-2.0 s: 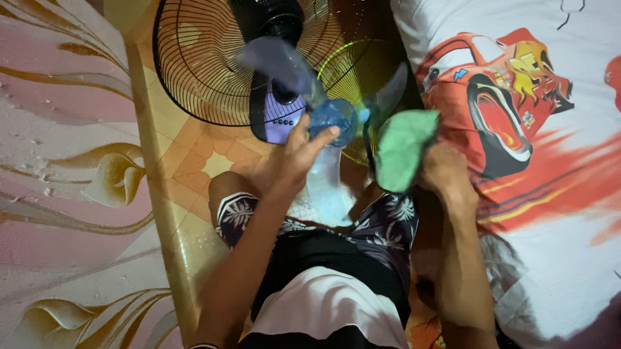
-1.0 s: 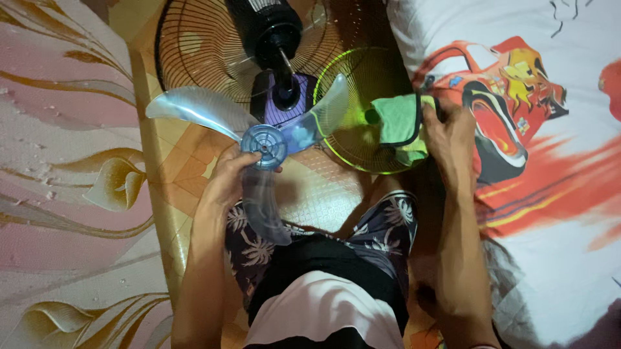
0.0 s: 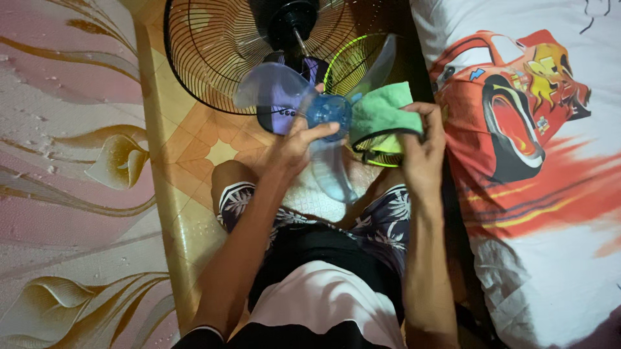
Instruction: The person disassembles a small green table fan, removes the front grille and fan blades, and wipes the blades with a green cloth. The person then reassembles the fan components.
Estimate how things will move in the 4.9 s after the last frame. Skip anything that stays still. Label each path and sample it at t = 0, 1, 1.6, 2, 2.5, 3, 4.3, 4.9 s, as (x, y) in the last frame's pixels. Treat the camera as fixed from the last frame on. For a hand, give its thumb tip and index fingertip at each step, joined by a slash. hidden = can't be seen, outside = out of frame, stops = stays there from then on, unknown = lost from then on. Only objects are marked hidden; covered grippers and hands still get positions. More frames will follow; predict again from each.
translucent blue fan blade: (328, 117) (324, 103) (329, 116) (326, 117) (319, 116) (333, 109) (302, 111) (293, 119)
green cloth with black trim: (385, 118) (345, 161) (353, 177) (349, 182) (346, 180) (344, 159) (336, 107) (324, 123)
left hand: (334, 127)/(320, 88) (301, 88)/(318, 71) (309, 101)/(325, 87) (303, 101)/(320, 90) (297, 102)/(314, 87) (311, 96)/(330, 80) (287, 100)/(306, 84) (300, 118)/(307, 95)
right hand: (401, 131)/(406, 113) (346, 173)/(364, 151) (337, 186)/(354, 170) (333, 189)/(350, 174) (331, 188)/(342, 174) (329, 161)/(345, 152) (337, 146)/(335, 103) (322, 142)/(313, 119)

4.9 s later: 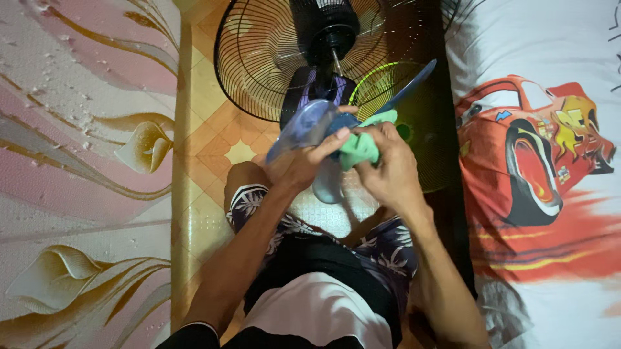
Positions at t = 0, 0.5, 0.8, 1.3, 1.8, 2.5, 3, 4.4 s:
translucent blue fan blade: (338, 131) (347, 135) (350, 140) (357, 146) (347, 147) (352, 135) (353, 149) (345, 148)
green cloth with black trim: (365, 142) (376, 134) (376, 135) (398, 109) (375, 123) (395, 120) (415, 107) (455, 116)
left hand: (346, 132)/(354, 112) (360, 157)/(350, 108) (357, 163)/(359, 120) (357, 165)/(346, 124) (349, 163)/(343, 126) (349, 116)/(362, 111) (349, 124)/(362, 130) (342, 120)/(354, 136)
right hand: (359, 159)/(355, 135) (374, 165)/(358, 135) (385, 145)/(379, 120) (402, 125)/(415, 91) (385, 143)/(371, 119) (394, 132)/(409, 111) (414, 121)/(429, 95) (479, 120)/(460, 99)

